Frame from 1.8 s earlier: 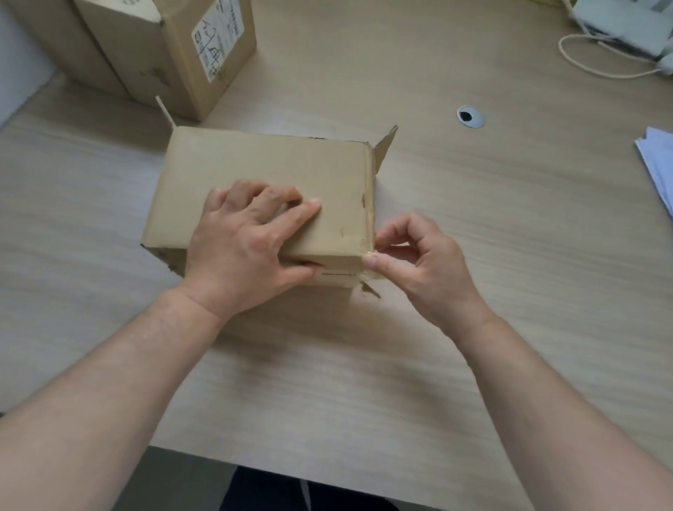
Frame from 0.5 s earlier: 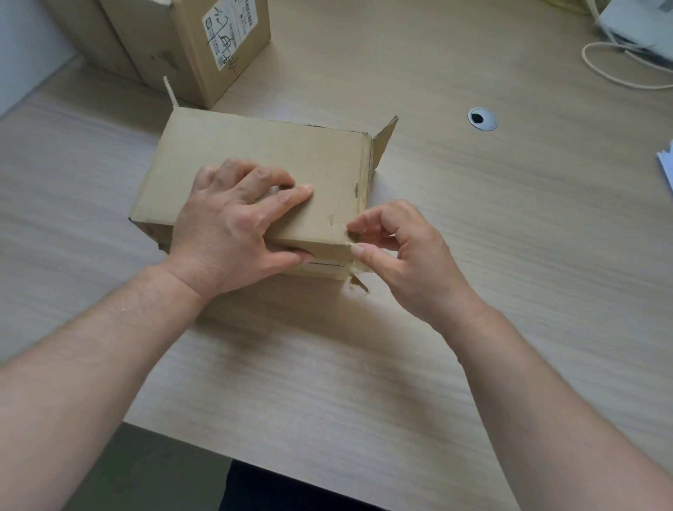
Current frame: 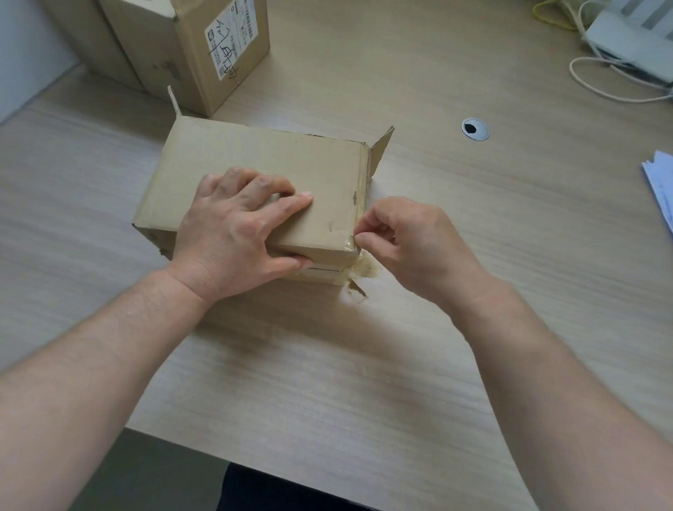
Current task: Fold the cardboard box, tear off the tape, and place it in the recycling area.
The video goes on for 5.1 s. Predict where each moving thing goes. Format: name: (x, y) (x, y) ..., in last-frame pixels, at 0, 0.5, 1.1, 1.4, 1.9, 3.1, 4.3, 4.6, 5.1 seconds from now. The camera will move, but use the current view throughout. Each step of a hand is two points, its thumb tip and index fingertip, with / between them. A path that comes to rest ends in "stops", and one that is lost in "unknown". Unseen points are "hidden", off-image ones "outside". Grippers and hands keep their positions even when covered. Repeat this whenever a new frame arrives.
small cardboard box with narrow label: (259, 195) (259, 196) (259, 197) (261, 183) (311, 160) (351, 218) (347, 225) (344, 228) (341, 227)
crumpled piece of packing tape: (362, 261) (360, 267) (361, 265) (379, 242) (422, 202) (485, 221) (473, 242) (463, 244) (530, 236)
left hand: (306, 257)/(297, 193) (306, 256)/(297, 193) (308, 257)/(298, 194) (319, 212)/(307, 171) (316, 243)/(362, 93) (417, 276)/(443, 169) (406, 278)/(437, 173) (385, 274)/(430, 172) (392, 266)/(428, 168)
right hand: (359, 234)/(357, 237) (361, 243)/(365, 245) (359, 256)/(360, 255) (379, 205)/(385, 207) (462, 139)/(467, 137) (502, 216)/(504, 215) (471, 236)/(484, 218) (473, 241)/(467, 254) (557, 245)/(558, 236)

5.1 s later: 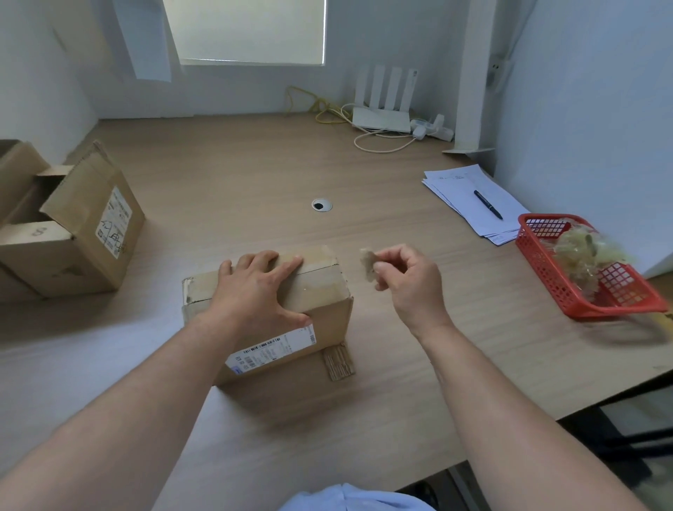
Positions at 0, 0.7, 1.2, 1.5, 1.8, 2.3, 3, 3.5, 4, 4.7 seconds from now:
small cardboard box with narrow label: (270, 314) (460, 288) (517, 272) (521, 267) (520, 268) (497, 281) (388, 301) (379, 306) (383, 301) (391, 287)
crumpled piece of packing tape: (369, 263) (547, 223) (608, 238) (595, 248) hidden hidden hidden hidden hidden hidden
left hand: (313, 319)/(303, 252) (501, 298)/(477, 239) (555, 282)/(533, 231) (558, 278)/(534, 230) (558, 280)/(532, 230) (537, 290)/(504, 237) (421, 303)/(374, 255) (350, 287)/(296, 261) (326, 245)/(322, 275) (371, 274)/(333, 246)
right hand: (383, 261)/(379, 258) (548, 223)/(555, 223) (615, 235)/(608, 237) (604, 246)/(590, 246) (600, 243)/(606, 231) (550, 227)/(541, 215) (415, 275)/(422, 241) (416, 279)/(415, 232) (419, 238)/(408, 253) (427, 225)/(419, 235)

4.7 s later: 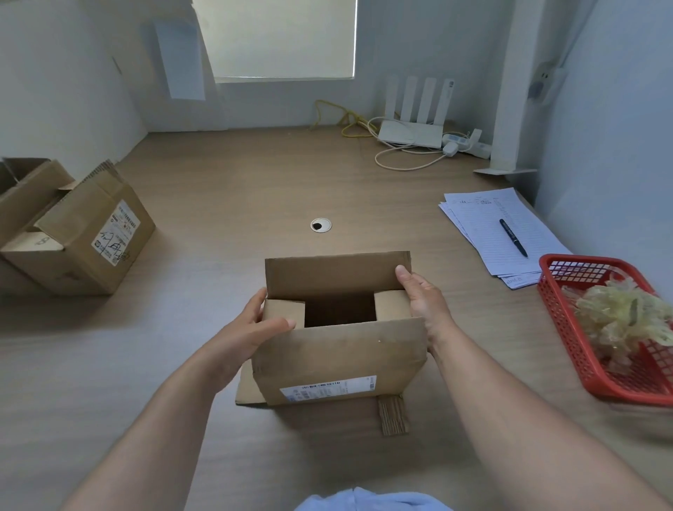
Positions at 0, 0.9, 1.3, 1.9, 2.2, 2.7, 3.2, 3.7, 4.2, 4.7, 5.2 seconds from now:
small cardboard box with narrow label: (336, 335) (341, 323) (343, 321) (334, 320) (336, 320) (345, 284) (346, 324) (319, 331) (312, 356) stops
left hand: (299, 322)/(282, 281) (318, 330)/(262, 287) (308, 324)/(263, 298) (253, 285)/(270, 297) (239, 270)/(279, 315) (220, 250)/(271, 270) (263, 289)/(284, 303) (264, 344)/(262, 333) (268, 368)/(257, 336) (278, 373)/(262, 340) (279, 370)/(261, 339)
right hand: (395, 267)/(385, 277) (374, 309)/(408, 287) (414, 282)/(414, 308) (415, 267)/(397, 280) (429, 261)/(402, 305) (451, 244)/(413, 262) (412, 303)/(400, 295) (370, 339)/(377, 313) (350, 388)/(355, 353) (319, 369)/(327, 332) (329, 365)/(329, 331)

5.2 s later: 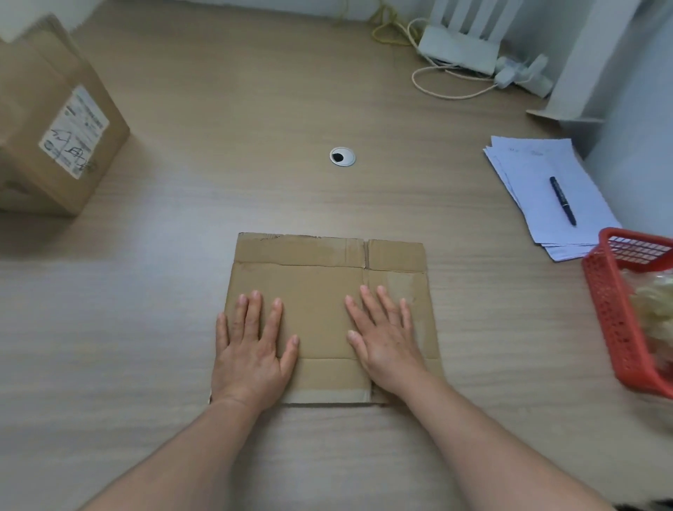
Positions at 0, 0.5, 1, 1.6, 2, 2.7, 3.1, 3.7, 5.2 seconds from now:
small cardboard box with narrow label: (328, 316) (326, 332) (396, 395) outside outside outside outside outside outside
left hand: (292, 332)/(270, 292) (273, 344)/(220, 318) (323, 406)/(308, 326) outside outside outside outside outside outside
right hand: (348, 328)/(350, 290) (390, 372)/(448, 362) (462, 473)/(518, 425) outside unknown

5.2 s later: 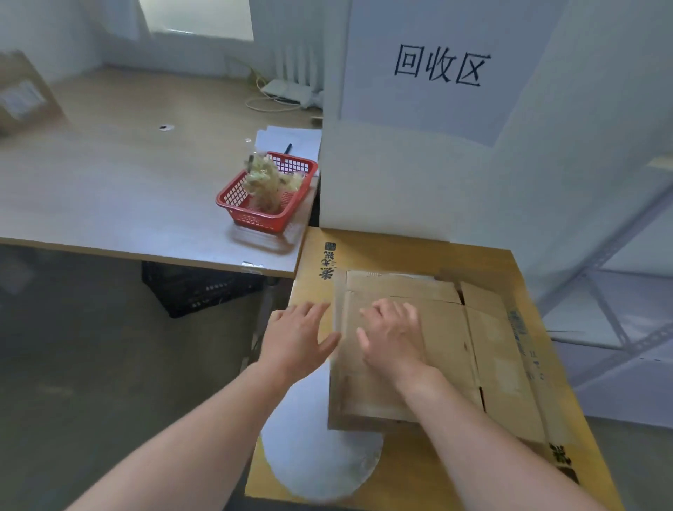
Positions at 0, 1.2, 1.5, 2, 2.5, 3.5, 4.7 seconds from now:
cardboard box with scribbled label: (23, 95) (23, 95) (23, 95) (23, 95) (23, 95) (35, 111) (68, 162)
left hand: (339, 326)/(328, 294) outside outside outside outside outside outside
right hand: (359, 325)/(362, 310) outside outside outside outside (2, 91)/(9, 91) (56, 138)/(45, 133)

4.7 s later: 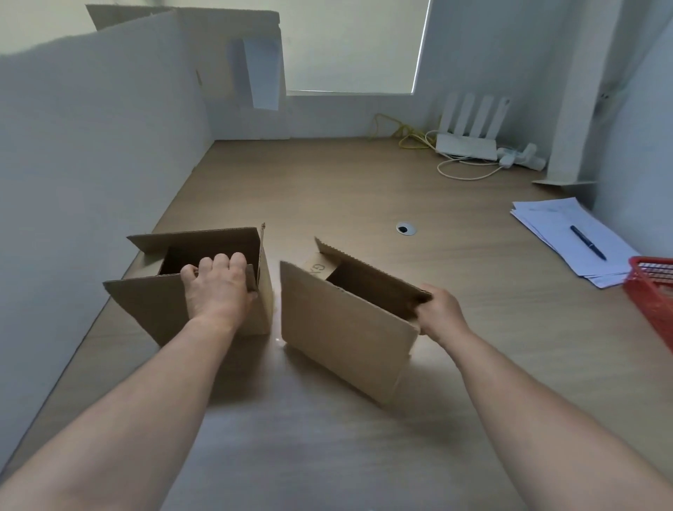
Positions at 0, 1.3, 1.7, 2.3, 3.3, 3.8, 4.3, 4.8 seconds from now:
cardboard box with scribbled label: (352, 318) (377, 332) (383, 329) (389, 329) (378, 287) (364, 308) (340, 288) (350, 340)
plain open cardboard box: (200, 284) (217, 301) stops
left hand: (255, 283)/(241, 261) (362, 336)/(329, 333) (342, 317)/(339, 338) (324, 287)/(328, 314) (282, 244)/(321, 271) (299, 284)/(321, 286) (294, 236)/(311, 231) (389, 299)/(375, 267)
right hand: (421, 311)/(414, 310) (426, 329)/(446, 295) (435, 325)/(451, 296) (461, 278)/(454, 299) (504, 220)/(460, 258) (438, 276)/(441, 288) (421, 293)/(402, 299) (416, 366)/(414, 367)

